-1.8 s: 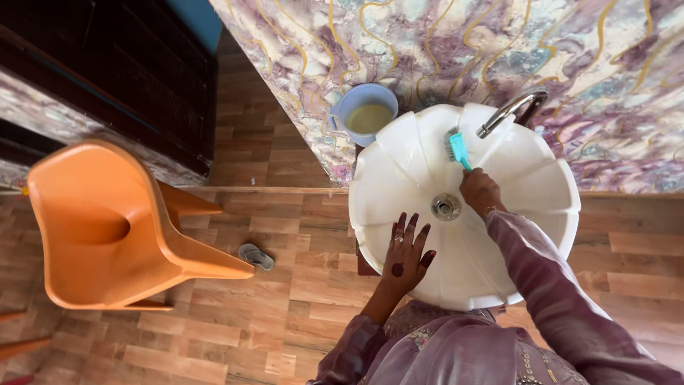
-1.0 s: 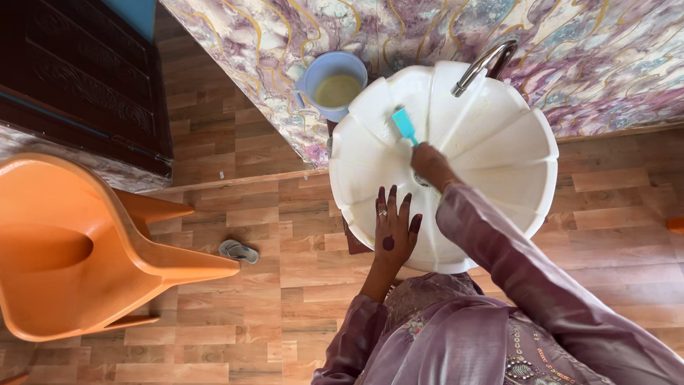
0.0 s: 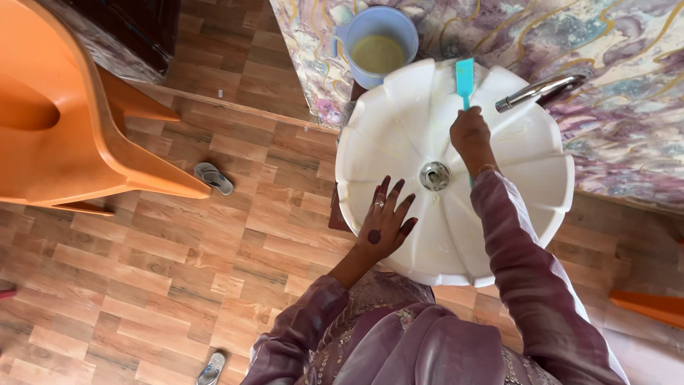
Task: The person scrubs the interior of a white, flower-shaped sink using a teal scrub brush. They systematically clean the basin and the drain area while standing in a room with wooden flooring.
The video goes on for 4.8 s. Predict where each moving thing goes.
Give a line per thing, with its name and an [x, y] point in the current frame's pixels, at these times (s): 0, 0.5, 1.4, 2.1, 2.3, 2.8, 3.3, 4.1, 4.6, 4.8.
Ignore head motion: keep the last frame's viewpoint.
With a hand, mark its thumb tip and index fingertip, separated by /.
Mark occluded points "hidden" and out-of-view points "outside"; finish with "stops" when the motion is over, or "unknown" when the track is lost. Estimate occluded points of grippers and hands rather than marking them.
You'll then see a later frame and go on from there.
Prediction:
teal scrub brush: [466, 93] [401, 116] [542, 149] [478, 183] [476, 169] [450, 187] [440, 190] [440, 189] [459, 234] [494, 172]
right hand: [454, 110]/[466, 114] [404, 132]/[415, 137] [521, 160]/[530, 163] [482, 193]/[495, 203] [479, 182]/[493, 193] [460, 199]/[473, 205] [447, 202]/[460, 209] [445, 200]/[458, 208] [473, 237]/[486, 241] [481, 198]/[491, 206]

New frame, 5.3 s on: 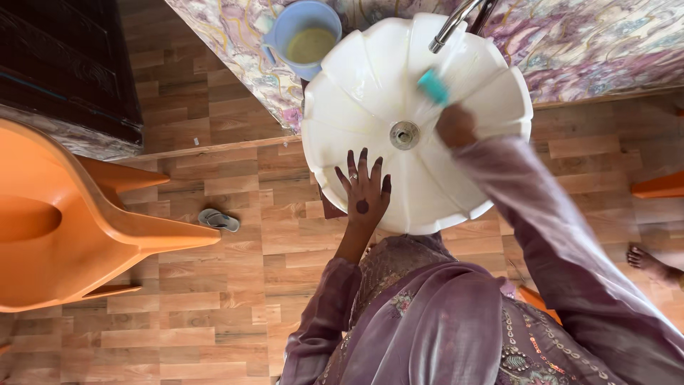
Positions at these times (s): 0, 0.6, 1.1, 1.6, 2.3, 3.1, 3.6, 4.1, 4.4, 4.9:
teal scrub brush: [440, 97] [411, 173] [419, 193] [386, 175] [406, 192] [400, 199] [374, 179] [360, 186] [379, 174] [358, 187]
left hand: [388, 179]/[379, 160] [407, 207]/[405, 168] [419, 200]/[412, 185] [399, 207]/[408, 195] [399, 218]/[411, 202] [396, 213]/[405, 201] [364, 213]/[376, 195] [380, 217]/[390, 199] [392, 207]/[401, 191] [381, 218]/[393, 198]
right hand: [458, 106]/[464, 102] [422, 182]/[438, 191] [429, 229]/[429, 200] [377, 191]/[389, 188] [384, 193]/[386, 180] [385, 192]/[388, 178] [342, 197]/[346, 180] [356, 202]/[356, 184] [367, 193]/[367, 172] [362, 206]/[363, 183]

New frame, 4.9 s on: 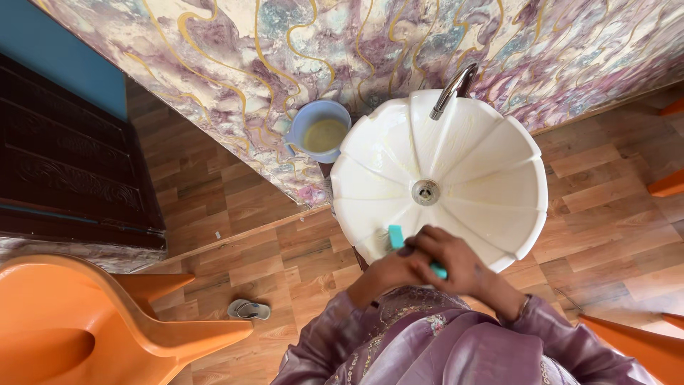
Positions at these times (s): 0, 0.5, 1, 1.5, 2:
teal scrub brush: [402, 246] [403, 239] [410, 225] [412, 207] [386, 193]
left hand: [428, 271]/[434, 248] [418, 273]/[422, 257] [422, 263]/[426, 247] [426, 245]/[432, 229] [427, 240]/[429, 227]
right hand: [417, 265]/[411, 242] [409, 267]/[403, 242] [412, 254]/[405, 231] [407, 240]/[399, 219] [412, 243]/[400, 219]

